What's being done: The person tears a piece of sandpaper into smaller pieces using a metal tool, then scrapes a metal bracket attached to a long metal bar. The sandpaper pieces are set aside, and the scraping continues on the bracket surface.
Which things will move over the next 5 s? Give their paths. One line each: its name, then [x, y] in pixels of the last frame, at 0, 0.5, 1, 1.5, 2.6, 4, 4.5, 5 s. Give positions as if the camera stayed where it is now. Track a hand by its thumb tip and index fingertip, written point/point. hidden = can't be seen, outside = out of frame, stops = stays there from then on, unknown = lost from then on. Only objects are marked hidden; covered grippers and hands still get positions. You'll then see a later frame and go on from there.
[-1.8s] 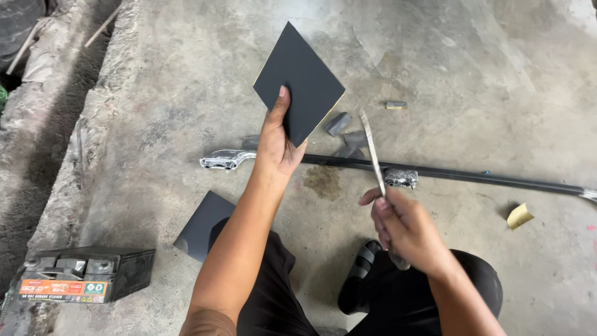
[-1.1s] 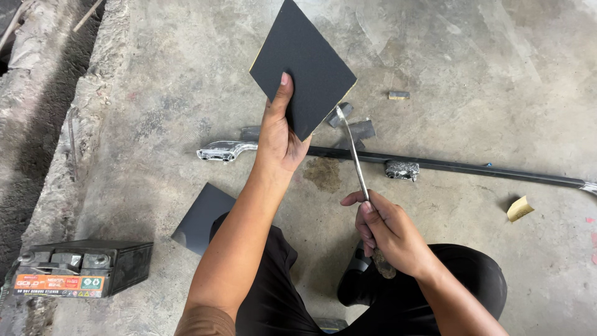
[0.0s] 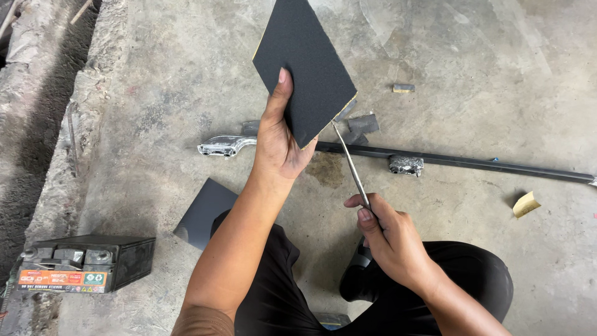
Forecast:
long metal knife with worn handle: [362, 194] [361, 203] [401, 203] [506, 267] [422, 283] [426, 313] [420, 301] [419, 302]
dark sandpaper piece with yellow backing: [304, 71] [298, 83] [320, 83] [301, 57] [361, 120] [353, 129] [358, 134] [357, 135]
left hand: [278, 77]/[300, 70] [274, 91]/[295, 79] [331, 108]/[320, 89] [313, 83]/[285, 62] [352, 142]/[361, 121] [343, 153]/[351, 128] [347, 160]/[353, 135] [346, 160]/[353, 134]
right hand: [358, 211]/[351, 207] [358, 220]/[346, 218] [398, 214]/[382, 225] [477, 231]/[478, 254] [416, 301]/[405, 308] [426, 330]/outside [417, 313]/[405, 332] [416, 315]/[406, 334]

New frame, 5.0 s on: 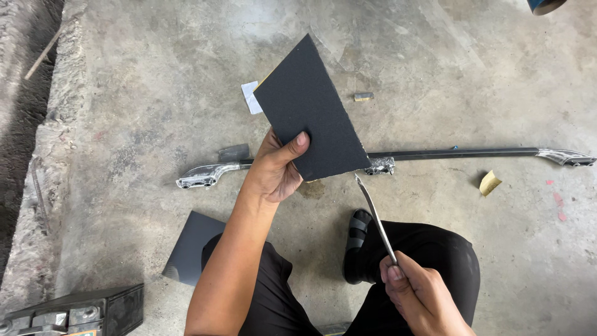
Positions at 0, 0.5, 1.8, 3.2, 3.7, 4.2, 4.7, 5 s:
long metal knife with worn handle: [391, 254] [393, 254] [415, 260] [509, 180] [451, 108] [480, 126] [469, 118] [462, 112]
dark sandpaper piece with yellow backing: [310, 114] [311, 114] [321, 136] [344, 143] [348, 139] [368, 105] [359, 116] [352, 115]
left hand: [303, 135]/[308, 115] [306, 135]/[308, 114] [320, 162]/[322, 141] [333, 152]/[341, 148] [339, 150]/[338, 142] [352, 161]/[297, 97] [363, 145]/[363, 145] [357, 144]/[358, 142]
right hand: [389, 264]/[385, 285] [391, 265]/[386, 284] [415, 268]/[413, 288] [435, 199]/[430, 184] [406, 122]/[398, 116] [416, 140]/[417, 125] [405, 132]/[401, 139] [400, 133]/[395, 135]

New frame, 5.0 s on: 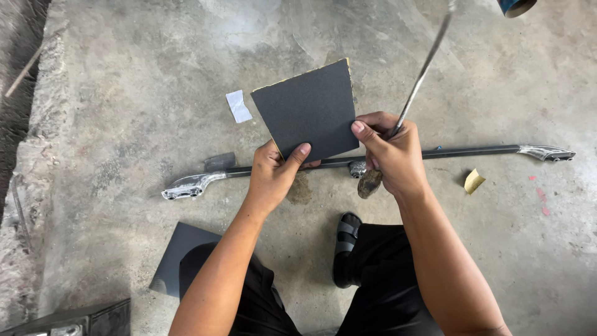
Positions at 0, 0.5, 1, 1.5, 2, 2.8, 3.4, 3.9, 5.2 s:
long metal knife with worn handle: [409, 103] [421, 99] [404, 106] [360, 146] [332, 187] [331, 190] [334, 192] [342, 205] [342, 199]
dark sandpaper piece with yellow backing: [307, 111] [315, 117] [292, 103] [247, 87] [241, 85] [243, 91] [245, 90] [216, 100] [226, 102]
left hand: [311, 138]/[314, 137] [318, 145]/[321, 147] [300, 134]/[302, 132] [240, 113]/[257, 108] [237, 119]/[255, 116] [240, 123]/[257, 121] [242, 123]/[256, 120] [228, 131]/[231, 126] [223, 133]/[235, 126]
right hand: [354, 126]/[352, 128] [362, 116]/[360, 120] [347, 130]/[346, 137] [354, 160]/[340, 163] [331, 205]/[320, 214] [330, 208]/[319, 218] [333, 209]/[323, 218] [348, 210]/[347, 229] [341, 210]/[339, 225]

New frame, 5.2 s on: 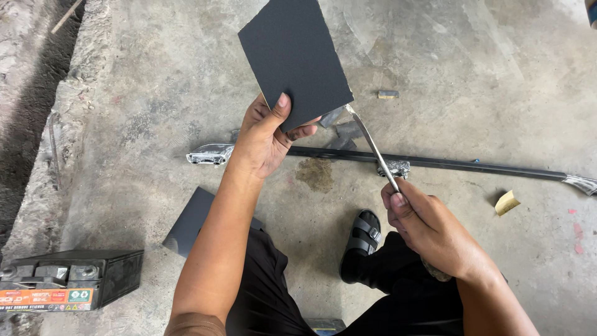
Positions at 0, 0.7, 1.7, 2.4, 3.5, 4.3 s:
long metal knife with worn handle: [394, 184] [394, 186] [396, 190] [433, 191] [469, 115] [497, 107]
dark sandpaper piece with yellow backing: [296, 61] [295, 63] [291, 69] [317, 83] [403, 167] [353, 151]
left hand: [287, 92]/[298, 88] [286, 92]/[299, 87] [291, 104]/[296, 98] [317, 106]/[320, 105] [387, 163]/[400, 130] [365, 155]/[353, 104]
right hand: [392, 195]/[383, 211] [392, 194]/[386, 212] [395, 197]/[387, 213] [435, 174]/[423, 194] [413, 138]/[414, 89] [424, 135]/[432, 132]

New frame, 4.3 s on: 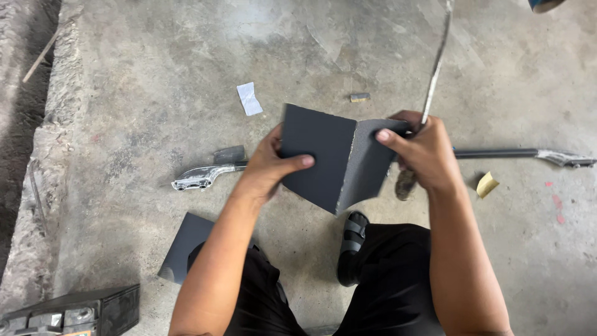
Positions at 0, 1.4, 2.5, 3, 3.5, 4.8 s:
long metal knife with worn handle: [428, 103] [482, 96] [382, 112] [341, 108] [358, 110] [308, 127]
dark sandpaper piece with yellow backing: [316, 157] [299, 140] [272, 128] [288, 132] [258, 117] [255, 132]
dark sandpaper piece with yellow backing: [371, 161] [382, 137] [322, 132] [282, 131] [309, 139] [265, 147]
left hand: [323, 159]/[310, 116] [298, 129]/[301, 124] [275, 107]/[279, 100] [293, 106]/[297, 114] [263, 93]/[265, 108] [266, 116]/[258, 97]
right hand: [374, 134]/[382, 131] [409, 118]/[403, 121] [346, 105]/[343, 107] [296, 100]/[309, 101] [318, 113]/[326, 114] [269, 144]/[282, 118]

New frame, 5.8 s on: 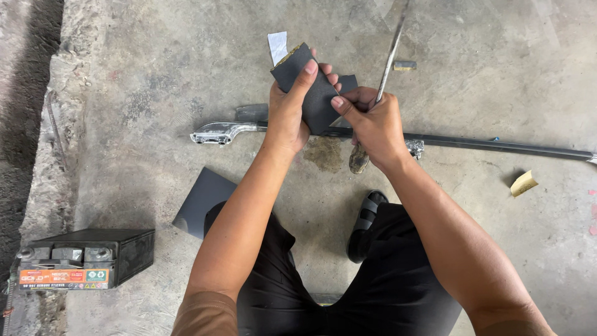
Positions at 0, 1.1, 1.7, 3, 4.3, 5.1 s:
long metal knife with worn handle: [383, 84] [386, 88] [376, 98] hidden [260, 149] [260, 149]
dark sandpaper piece with yellow backing: [307, 88] [310, 93] [277, 87] [274, 114] [341, 176] [347, 176]
left hand: [318, 43]/[325, 37] [325, 54]/[332, 46] [282, 43]/[290, 38] [271, 86]/[277, 76] [368, 180]/[369, 167] [350, 164]/[353, 154]
right hand: [331, 96]/[332, 100] [340, 99]/[340, 106] [349, 96]/[353, 105] [303, 108]/[303, 104] [361, 164]/[364, 162] [376, 141]/[379, 148]

